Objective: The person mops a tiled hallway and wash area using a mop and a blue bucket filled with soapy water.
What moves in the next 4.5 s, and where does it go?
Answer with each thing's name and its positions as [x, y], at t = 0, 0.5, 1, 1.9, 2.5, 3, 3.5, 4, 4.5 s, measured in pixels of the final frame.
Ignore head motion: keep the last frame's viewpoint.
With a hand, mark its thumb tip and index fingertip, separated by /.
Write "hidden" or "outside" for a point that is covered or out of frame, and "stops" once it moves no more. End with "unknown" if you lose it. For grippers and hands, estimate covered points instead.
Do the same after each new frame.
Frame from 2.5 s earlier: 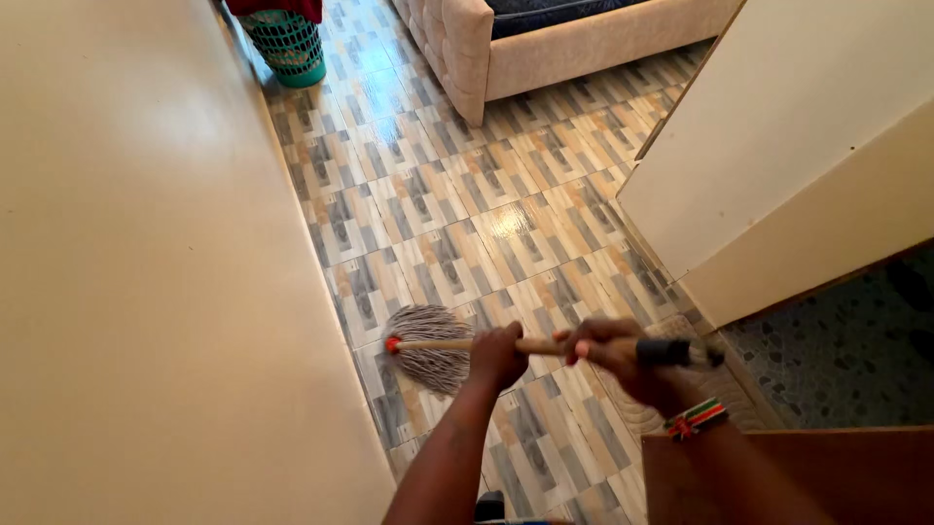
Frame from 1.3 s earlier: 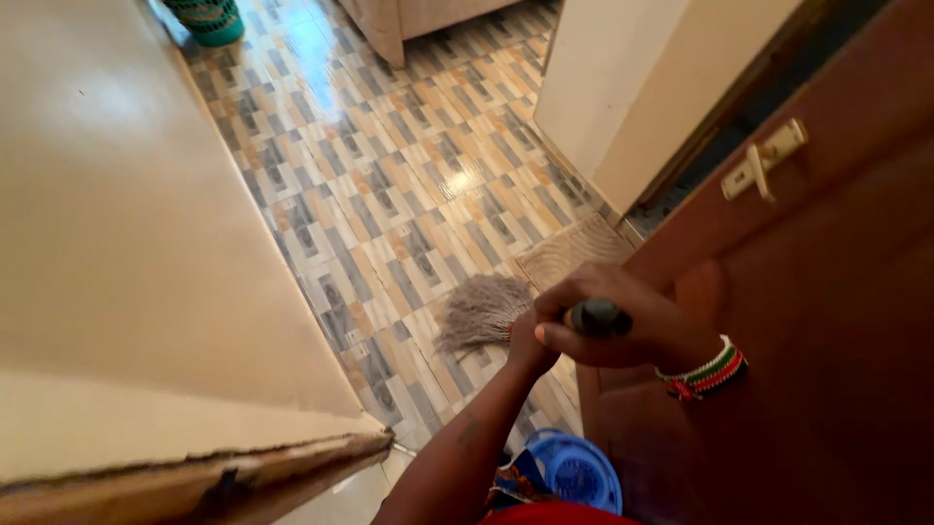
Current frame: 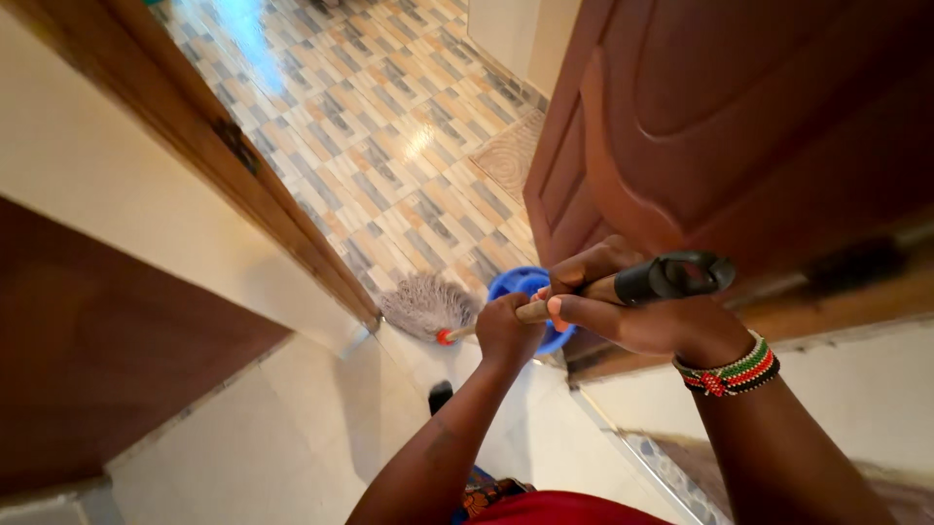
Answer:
string mop with wooden handle: [511, 318] [558, 440] [414, 442] [379, 466] [439, 360] [416, 300] [408, 300] [471, 258] [478, 270]
blue mop bucket with wringer: [528, 303] [528, 303] [528, 303] [528, 303] [528, 303] [528, 303] [528, 303] [544, 300] [552, 323]
left hand: [547, 294]/[532, 319] [564, 404]/[556, 404] [438, 420]/[424, 436] [435, 516]/[388, 485] [457, 443]/[444, 445] [462, 338]/[455, 340] [449, 306]/[444, 307] [489, 282]/[484, 284] [502, 293]/[498, 295]
right hand: [554, 306]/[578, 314] [605, 468]/[625, 488] outside/[429, 462] outside [479, 448]/[471, 373] [552, 353]/[555, 346] [529, 344]/[530, 344] [547, 348]/[546, 346] [556, 373]/[557, 371]

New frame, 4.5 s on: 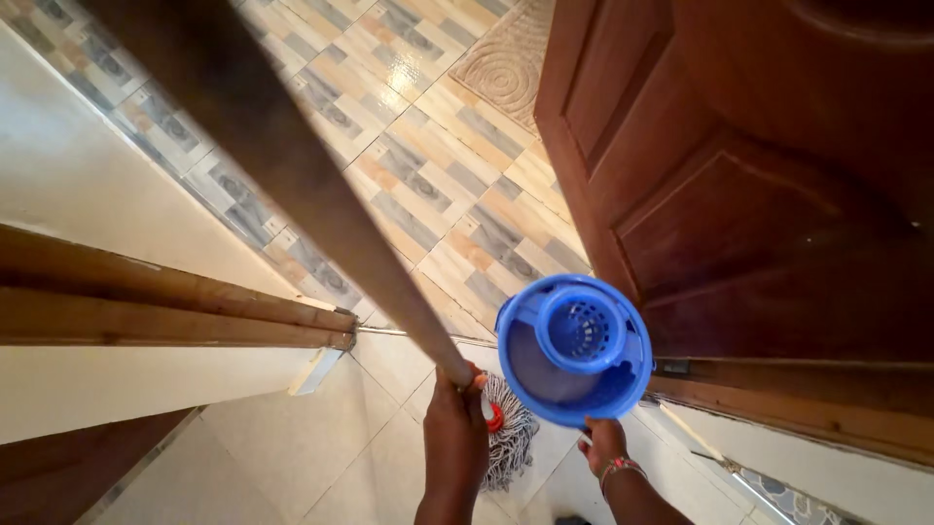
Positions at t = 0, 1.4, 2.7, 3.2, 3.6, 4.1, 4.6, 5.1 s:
string mop with wooden handle: [430, 335] hidden hidden hidden outside hidden hidden hidden
blue mop bucket with wringer: [574, 350] [614, 503] [614, 503] [614, 503] [614, 503] outside outside outside
left hand: [475, 376]/[471, 374] outside outside outside outside outside outside unknown

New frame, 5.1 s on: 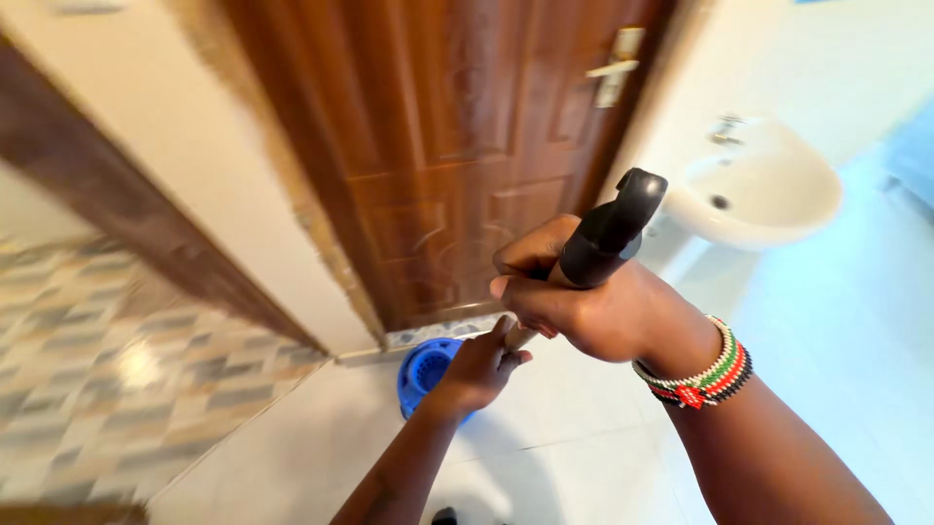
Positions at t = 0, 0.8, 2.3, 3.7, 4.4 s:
string mop with wooden handle: [522, 332] [677, 389] [824, 380] [690, 395] [694, 390]
blue mop bucket with wringer: [441, 379] [588, 380] [623, 393] stops
left hand: [526, 355]/[516, 320] [620, 431]/[619, 395] [665, 422]/[652, 403] [623, 389]/[616, 375] [621, 394]/[615, 383]
right hand: [500, 294]/[548, 318] [726, 306]/[738, 356] [811, 350]/[840, 377] [659, 364]/[659, 390] [676, 357]/[669, 385]

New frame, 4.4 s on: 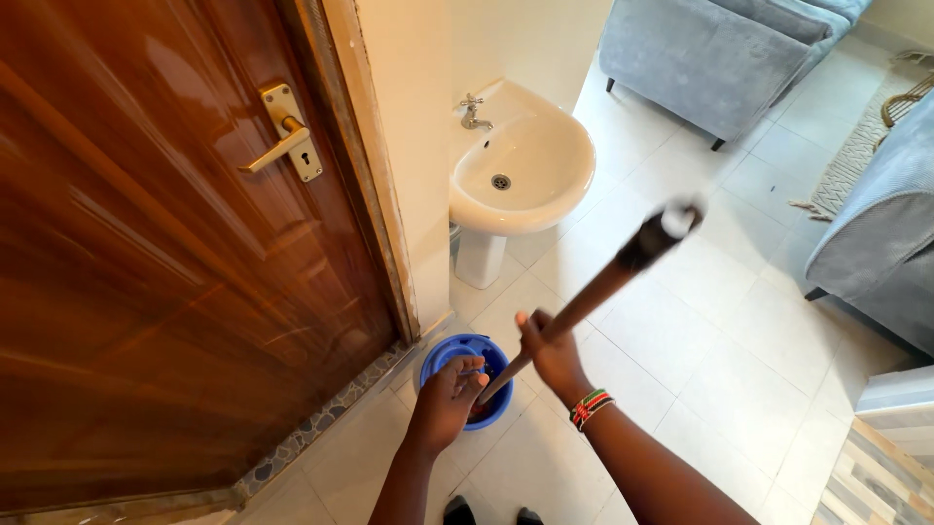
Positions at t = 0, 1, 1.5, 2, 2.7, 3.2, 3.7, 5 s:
string mop with wooden handle: [547, 334] [473, 281] [487, 293] [485, 288] [480, 290] [490, 293] [479, 290] [495, 263]
left hand: [486, 372]/[482, 360] [489, 343]/[472, 353] [506, 301]/[484, 320] [489, 322]/[460, 312] [491, 325]/[477, 312] [496, 332]/[497, 333] [483, 317]/[485, 335] [479, 331]/[481, 311]
right hand: [521, 311]/[528, 339] [448, 281]/[431, 263] [500, 280]/[462, 260] [459, 316]/[462, 304] [449, 330]/[472, 295] [481, 323]/[468, 293] [457, 330]/[455, 312] [446, 222]/[468, 254]

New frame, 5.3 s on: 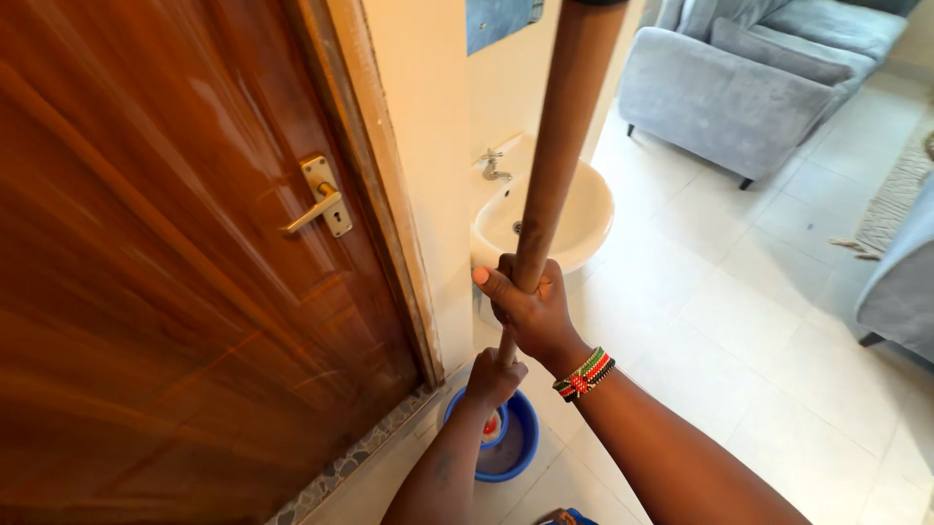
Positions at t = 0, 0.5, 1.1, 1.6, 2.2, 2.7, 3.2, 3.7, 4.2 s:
string mop with wooden handle: [520, 299] [512, 287] [527, 289] [526, 284] [588, 290] [609, 310] [589, 313] [502, 269] [408, 234]
left hand: [519, 367]/[512, 326] [534, 345]/[531, 358] [540, 338]/[534, 343] [530, 324]/[530, 334] [563, 341]/[569, 344] [576, 342]/[574, 357] [566, 352]/[562, 363] [505, 329]/[502, 341] [418, 324]/[388, 318]
right hand: [479, 275]/[506, 305] [481, 279]/[528, 295] [593, 290]/[547, 309] [550, 303]/[550, 323] [593, 309]/[637, 314] [610, 247]/[651, 296] [609, 203]/[629, 264] [451, 201]/[491, 237] [391, 219]/[392, 210]

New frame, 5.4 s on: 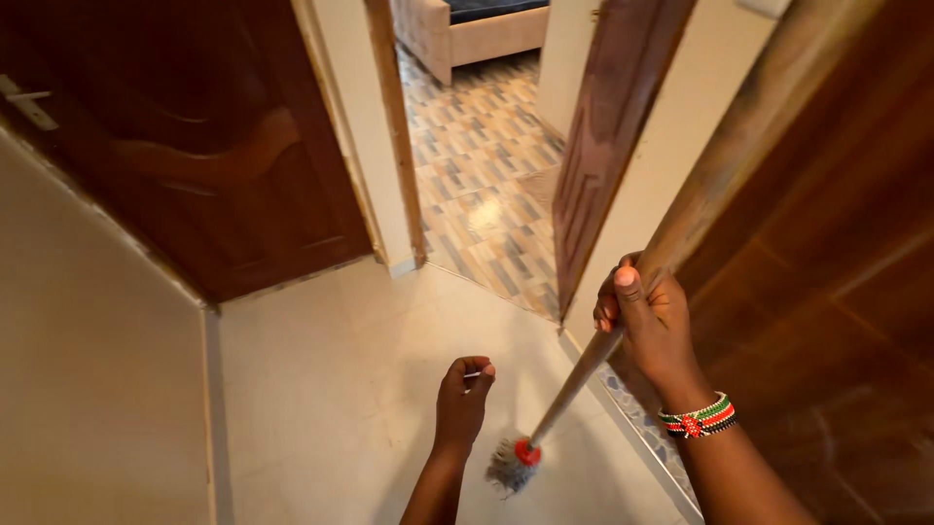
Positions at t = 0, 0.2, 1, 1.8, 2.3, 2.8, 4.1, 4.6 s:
string mop with wooden handle: [610, 335] [528, 308] [431, 161] [500, 87] [527, 133] [507, 154] [490, 146] [500, 162]
left hand: [491, 370]/[488, 366] [438, 344]/[438, 341] [398, 178]/[397, 165] [481, 54]/[479, 59] [550, 165]/[541, 149] [533, 184]/[529, 186] [518, 181]/[518, 178] [521, 198]/[520, 198]
right hand: [625, 270]/[617, 289] [546, 247]/[542, 268] [419, 144]/[422, 174] [483, 70]/[496, 52] [542, 81]/[551, 84] [528, 103]/[526, 113] [487, 84]/[490, 91] [495, 108]/[503, 123]

